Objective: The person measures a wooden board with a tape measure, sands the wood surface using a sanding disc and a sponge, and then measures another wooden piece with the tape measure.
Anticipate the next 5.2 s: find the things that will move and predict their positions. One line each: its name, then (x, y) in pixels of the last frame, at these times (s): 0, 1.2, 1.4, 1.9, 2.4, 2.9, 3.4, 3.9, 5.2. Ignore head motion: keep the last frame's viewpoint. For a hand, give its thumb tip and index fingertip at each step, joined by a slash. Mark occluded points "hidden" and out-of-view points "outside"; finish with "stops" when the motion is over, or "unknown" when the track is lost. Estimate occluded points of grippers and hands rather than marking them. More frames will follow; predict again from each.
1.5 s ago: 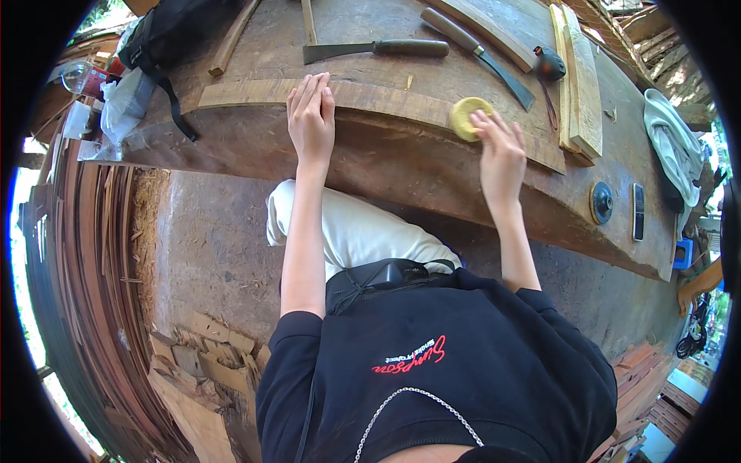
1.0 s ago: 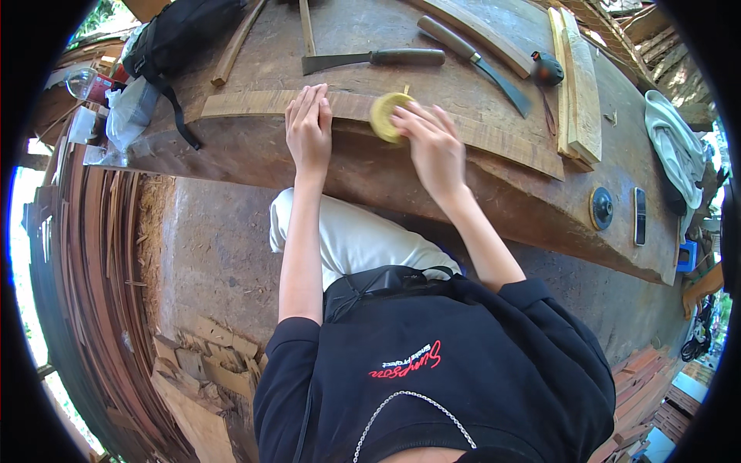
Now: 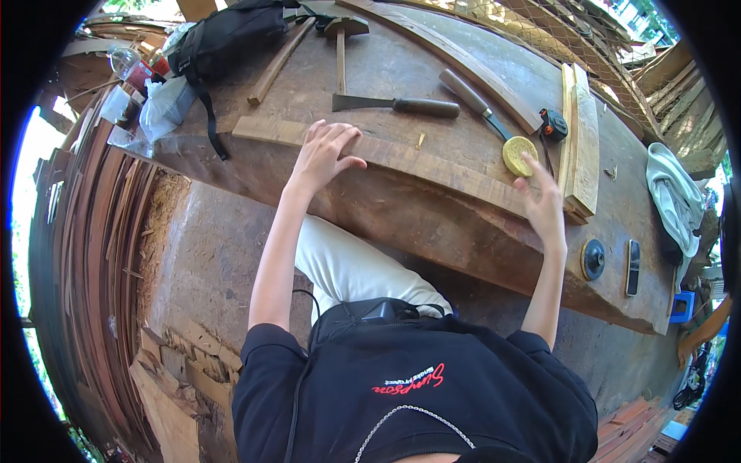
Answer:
long thin wooden strip: (405, 160) (498, 82) stops
thick wide wooden board: (586, 137) (586, 137) (583, 131) (619, 135) (451, 176) (416, 162) stops
orange and black tape measure: (553, 126) (553, 126) (553, 126) (553, 126) (553, 126) (553, 126) (557, 120) (564, 112) (535, 189)
left hand: (363, 164)/(355, 129) (393, 185)/(403, 183) (405, 188)/(414, 186) (416, 195)/(427, 195) (432, 193)/(438, 154) (394, 180)/(394, 149) (390, 178)/(392, 149) (412, 168)/(413, 150) (303, 125)/(299, 134)
right hand: (513, 182)/(523, 154) (544, 79)/(565, 83) (569, 115)/(594, 128) (605, 134)/(626, 145) (458, 202)/(465, 144) (431, 165)/(438, 126) (546, 120)/(563, 125) (547, 121)/(569, 98) (530, 206)/(550, 173)

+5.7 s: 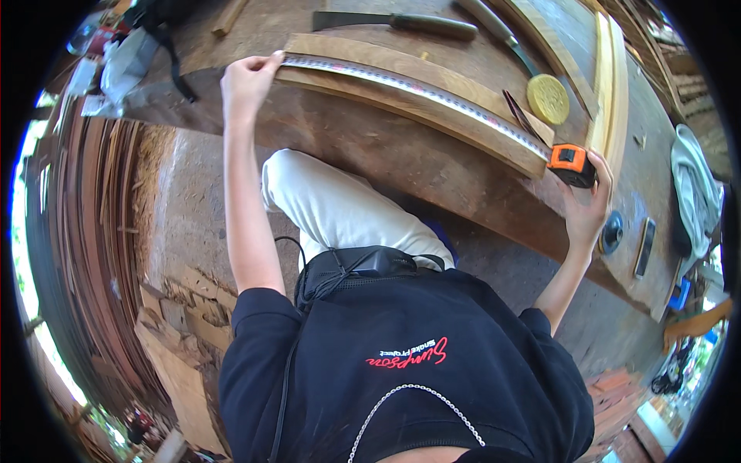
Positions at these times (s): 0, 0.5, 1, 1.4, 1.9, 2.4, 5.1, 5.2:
orange and black tape measure: (571, 164) (587, 182) (577, 175) (574, 172) (568, 171) stops
right hand: (561, 179)/(589, 154) (571, 194)/(603, 176) (560, 185)/(591, 164) (553, 180)/(586, 161) (547, 179)/(580, 161) (545, 179)/(581, 161) unknown

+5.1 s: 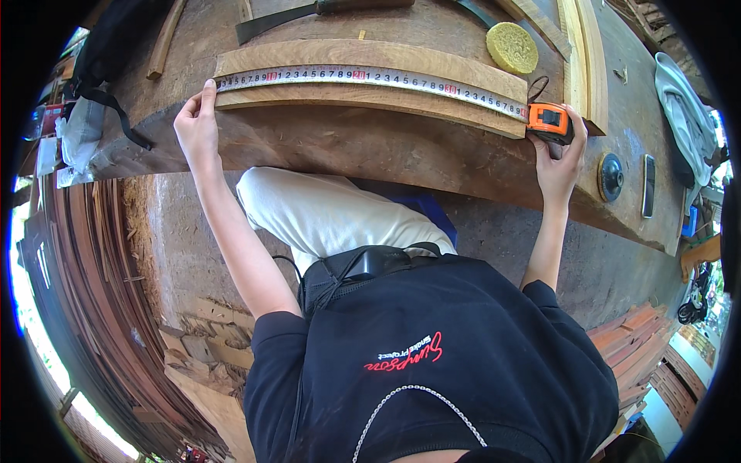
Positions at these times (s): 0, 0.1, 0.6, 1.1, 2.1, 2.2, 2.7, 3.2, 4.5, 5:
orange and black tape measure: (550, 123) (550, 123) (550, 122) (550, 122) (550, 122) (550, 122) (551, 122) (550, 122) (550, 121) (559, 145)
left hand: (210, 82)/(212, 94) (210, 82)/(212, 94) (210, 82)/(212, 94) (210, 82)/(213, 94) (210, 82)/(212, 94) (210, 82)/(212, 93) (211, 81)/(213, 93) (210, 81)/(213, 93) (218, 72)/(211, 85) (185, 56)/(184, 69)

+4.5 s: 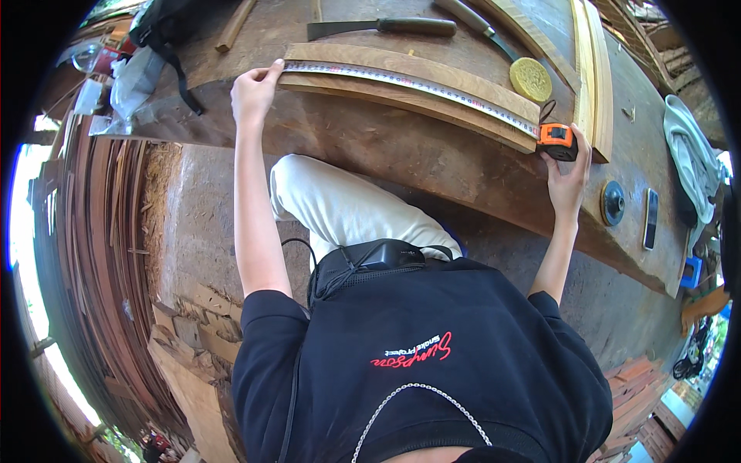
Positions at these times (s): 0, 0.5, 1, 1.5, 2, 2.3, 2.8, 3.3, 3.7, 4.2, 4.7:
orange and black tape measure: (558, 141) (563, 157) (525, 195) (470, 179) (449, 165) (449, 169) (447, 170) stops
left hand: (281, 61)/(270, 73) (258, 38)/(251, 50) outside/(338, 5) (468, 73)/(453, 62) (464, 65)/(447, 59) (462, 71)/(447, 65) stops
right hand: (544, 150)/(575, 127) (547, 164)/(581, 137) (500, 196)/(537, 164) (448, 195)/(487, 155) (421, 182)/(460, 142) (416, 184)/(463, 144) (416, 176)/(460, 143) (416, 174)/(453, 143) stops

